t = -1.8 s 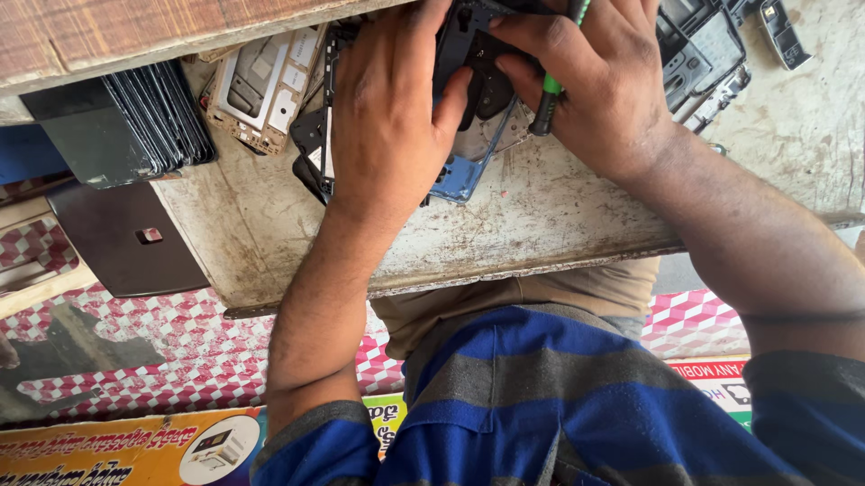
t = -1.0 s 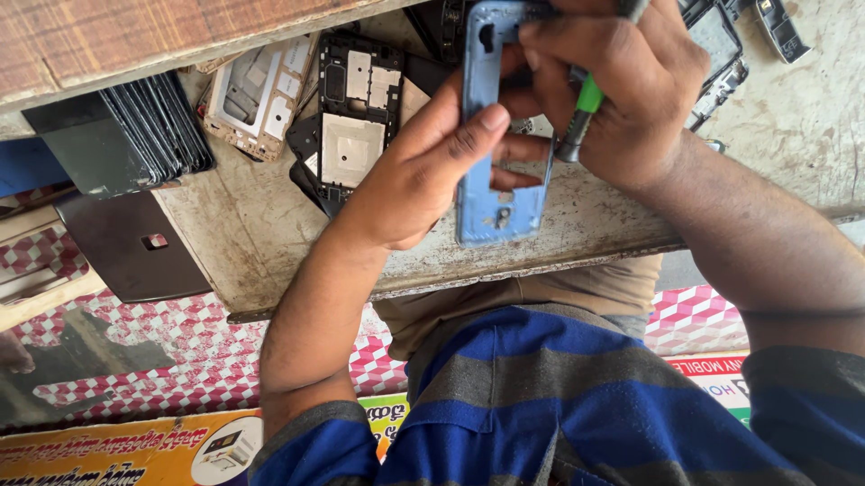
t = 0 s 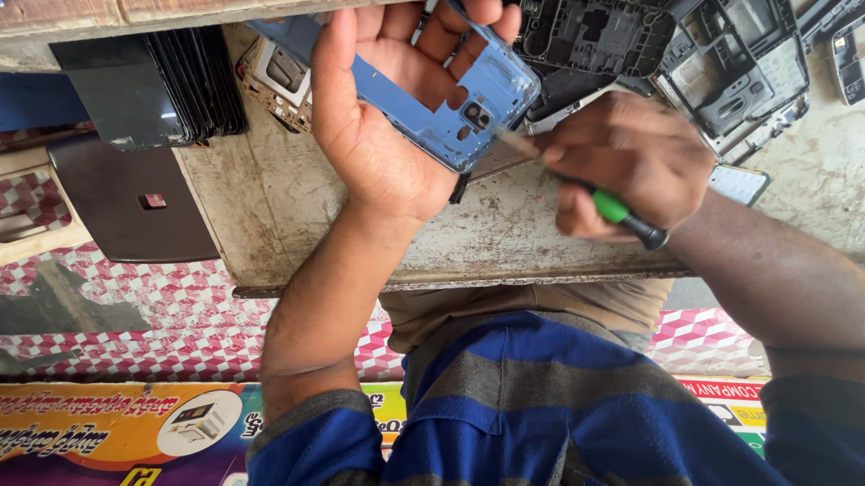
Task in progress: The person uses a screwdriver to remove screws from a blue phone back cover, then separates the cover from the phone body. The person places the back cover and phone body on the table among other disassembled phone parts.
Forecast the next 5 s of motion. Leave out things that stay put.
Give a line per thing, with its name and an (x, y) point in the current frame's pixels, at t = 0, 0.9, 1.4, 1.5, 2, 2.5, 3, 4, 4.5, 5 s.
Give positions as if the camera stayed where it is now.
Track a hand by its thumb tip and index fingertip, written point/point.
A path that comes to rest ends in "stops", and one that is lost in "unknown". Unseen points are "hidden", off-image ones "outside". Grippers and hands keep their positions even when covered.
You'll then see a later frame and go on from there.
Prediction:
blue phone back frame: (399, 78) (373, 81) (374, 76) (371, 75) (375, 77) (369, 78) (369, 74) (379, 74) (367, 73) (368, 72)
green and black screwdriver: (588, 193) (612, 140) (609, 144) (602, 150) (582, 169) (589, 158) (572, 179) (579, 183) (567, 170) (592, 151)
left hand: (326, 16)/(428, 8) (314, 13)/(411, 10) (319, 14)/(412, 20) (318, 14)/(408, 20) (319, 18)/(403, 14) (320, 18)/(404, 4) (320, 17)/outside (329, 18)/(417, 3) (322, 16)/(414, 2) (318, 13)/outside
right hand: (560, 168)/(579, 169) (579, 110)/(586, 101) (573, 124)/(582, 111) (563, 127)/(572, 110) (541, 146)/(545, 142) (539, 140)/(553, 129) (528, 152)/(531, 152) (538, 158)/(544, 151) (535, 156)/(542, 142) (551, 136)/(564, 119)

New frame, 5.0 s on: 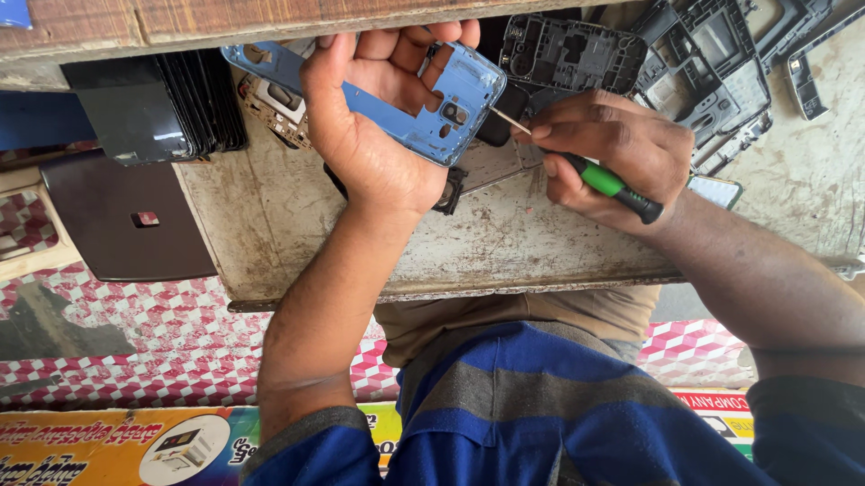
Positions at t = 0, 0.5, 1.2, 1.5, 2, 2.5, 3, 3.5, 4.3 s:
green and black screwdriver: (581, 166) (579, 170) (602, 155) (595, 164) (584, 156) (585, 169) (586, 147) (584, 163) (584, 158)
left hand: (326, 36)/(414, 24) (327, 40)/(410, 24) (330, 36)/(410, 18) (333, 37)/(418, 21) (334, 35)/(419, 36) (331, 35)/(424, 28) (339, 32)/(425, 22) (339, 30)/(430, 23) (347, 29)/(436, 27)
right hand: (543, 152)/(555, 136) (546, 158)/(556, 141) (555, 136)/(576, 117) (554, 152)/(571, 131) (550, 135)/(573, 127) (528, 149)/(563, 131) (531, 124)/(560, 106) (544, 141)/(571, 129) (531, 129)/(555, 116)

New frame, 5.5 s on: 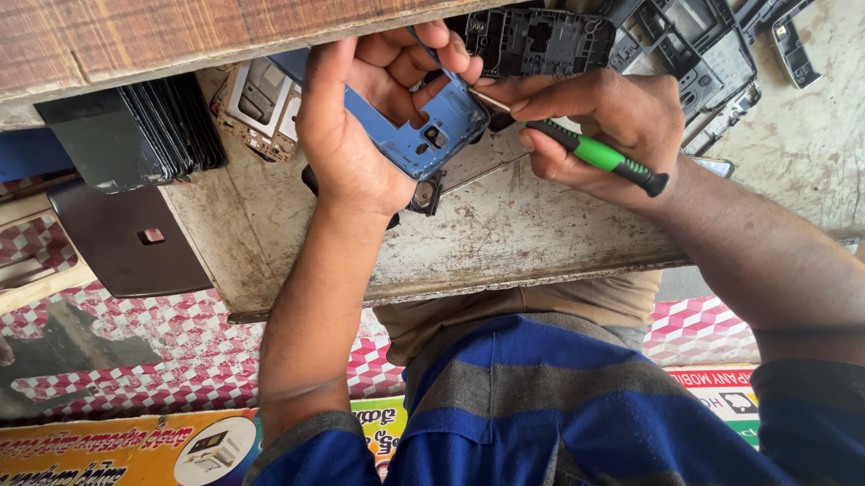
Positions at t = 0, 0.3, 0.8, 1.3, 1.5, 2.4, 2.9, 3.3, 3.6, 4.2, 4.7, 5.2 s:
blue phone back frame: (385, 88) (397, 78) (407, 77) (422, 86) (443, 91) (425, 89) (422, 92) (418, 89) (413, 86) (398, 84) (405, 93) (420, 89)
green and black screwdriver: (573, 142) (583, 132) (598, 124) (647, 92) (664, 72) (648, 84) (593, 121) (647, 92) (690, 66) (624, 133) (559, 153) (574, 145)
left hand: (328, 35)/(416, 52) (336, 24)/(434, 23) (355, 17)/(434, 24) (430, 56)/(467, 34) (457, 75)/(497, 45) (421, 60)/(472, 43) (414, 55)/(469, 25) (409, 54)/(465, 21) (407, 40)/(456, 28) (376, 39)/(422, 23) (387, 42)/(430, 13) (385, 39)/(444, 36)
right hand: (523, 132)/(538, 106) (517, 125)/(528, 99) (532, 127)/(538, 113) (596, 98)/(580, 92) (615, 68)/(598, 75) (579, 64)/(573, 41) (550, 81)/(576, 29) (617, 78)/(595, 10) (747, 90)/(604, 26) (556, 90)/(573, 81) (520, 130)/(524, 98) (503, 156)/(513, 124)

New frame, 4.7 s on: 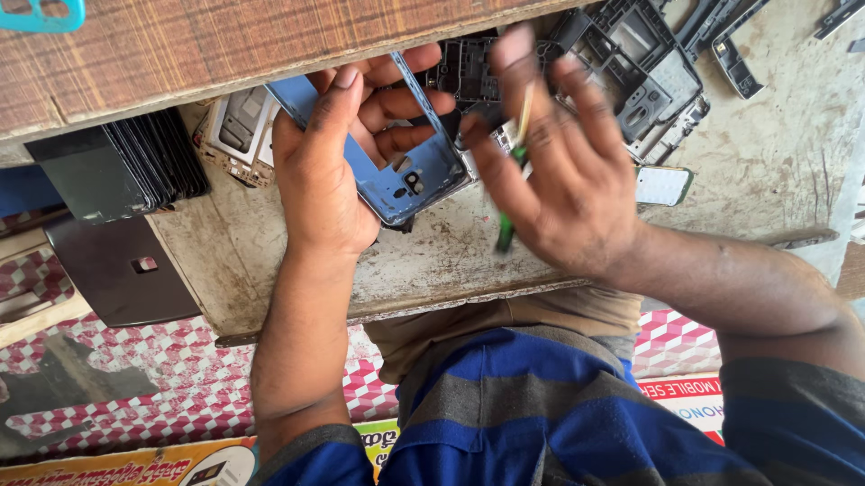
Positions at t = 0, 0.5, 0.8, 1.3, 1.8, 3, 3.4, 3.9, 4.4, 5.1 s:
blue phone back frame: (365, 119) (380, 113) (395, 106) (399, 111) (407, 105) (450, 103) (455, 105) (461, 103) (463, 103) (471, 110)
green and black screwdriver: (516, 165) (531, 157) (547, 128) (543, 138) (569, 182) (523, 211) (520, 213) (521, 215) (524, 213) (541, 212)
left hand: (343, 74)/(382, 45) (340, 72)/(398, 64) (387, 93)/(422, 75) (400, 109)/(434, 74) (334, 82)/(439, 63) (373, 159)/(451, 56) (376, 145)/(458, 60) (392, 137)/(481, 77) (403, 135)/(482, 77) (404, 141)/(494, 81)
right hand: (479, 145)/(478, 116) (466, 171)/(473, 140) (486, 134)/(487, 117) (489, 130)/(491, 123) (536, 161)/(512, 120) (466, 211)/(480, 191) (468, 209)/(479, 193) (471, 190)/(475, 186) (468, 192)/(473, 182) (492, 187)/(493, 183)

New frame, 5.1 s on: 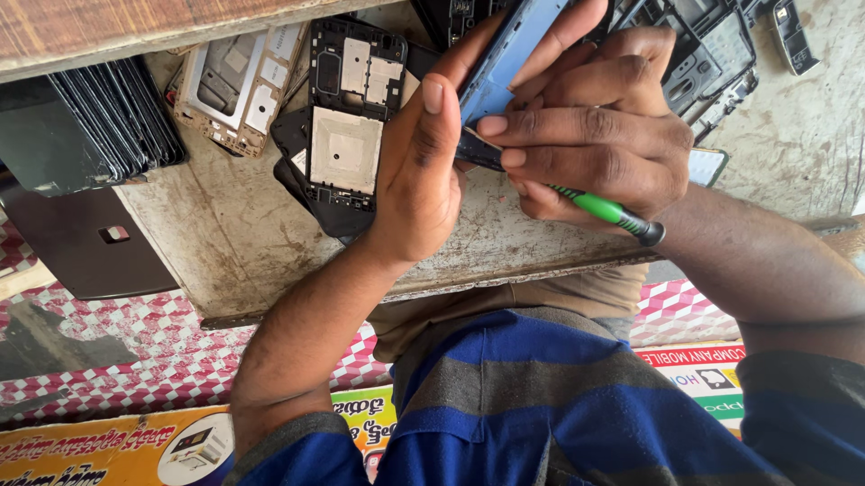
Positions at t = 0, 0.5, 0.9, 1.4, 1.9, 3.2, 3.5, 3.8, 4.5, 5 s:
green and black screwdriver: (570, 193) (565, 186) (561, 196) (571, 182) (567, 190) (564, 191) (569, 186) (570, 188) (580, 178) (575, 184)
left hand: (426, 100)/(533, 31) (422, 100)/(519, 29) (415, 100)/(522, 29) (417, 109)/(524, 26) (417, 109)/(521, 26) (406, 112)/(529, 25) (408, 110)/(525, 24) stops
right hand: (515, 162)/(519, 157) (498, 153)/(516, 150) (492, 174)/(508, 164) (512, 153)/(522, 150) (501, 163)/(512, 160) (500, 165)/(506, 162) (494, 157)/(508, 154) (500, 159)/(510, 156) (506, 156)/(517, 150) (499, 170)/(516, 162)

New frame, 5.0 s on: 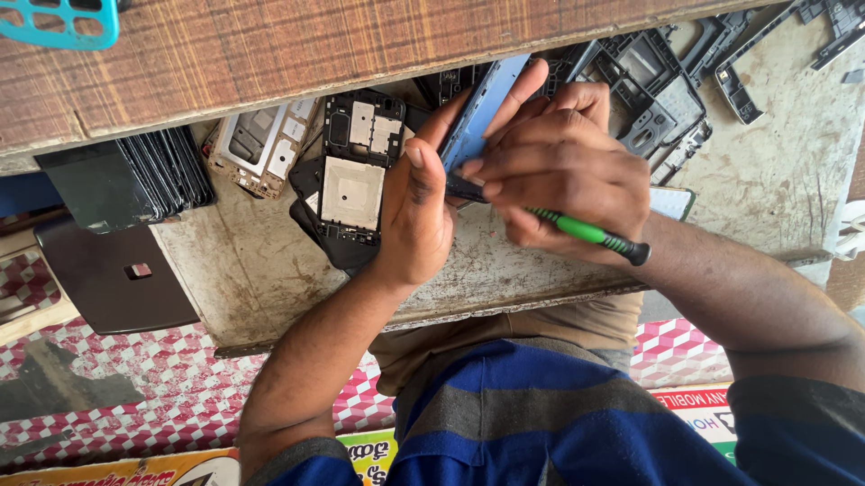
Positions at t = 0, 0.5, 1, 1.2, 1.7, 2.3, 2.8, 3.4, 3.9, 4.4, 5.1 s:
left hand: (411, 159)/(507, 88) (409, 160)/(499, 88) (407, 162)/(500, 82) (407, 160)/(507, 83) (402, 154)/(502, 82) (402, 159)/(504, 85) (403, 154)/(505, 82) (398, 142)/(495, 78) (402, 149)/(500, 79) (399, 143)/(501, 77) (396, 144)/(500, 73)
right hand: (489, 206)/(503, 200) (494, 207)/(505, 198) (495, 198)/(507, 189) (484, 208)/(495, 200) (488, 200)/(499, 187) (494, 207)/(501, 194) (492, 203)/(499, 196) (486, 202)/(493, 193) (485, 205)/(491, 191) (487, 203)/(494, 189) (492, 192)/(497, 180)

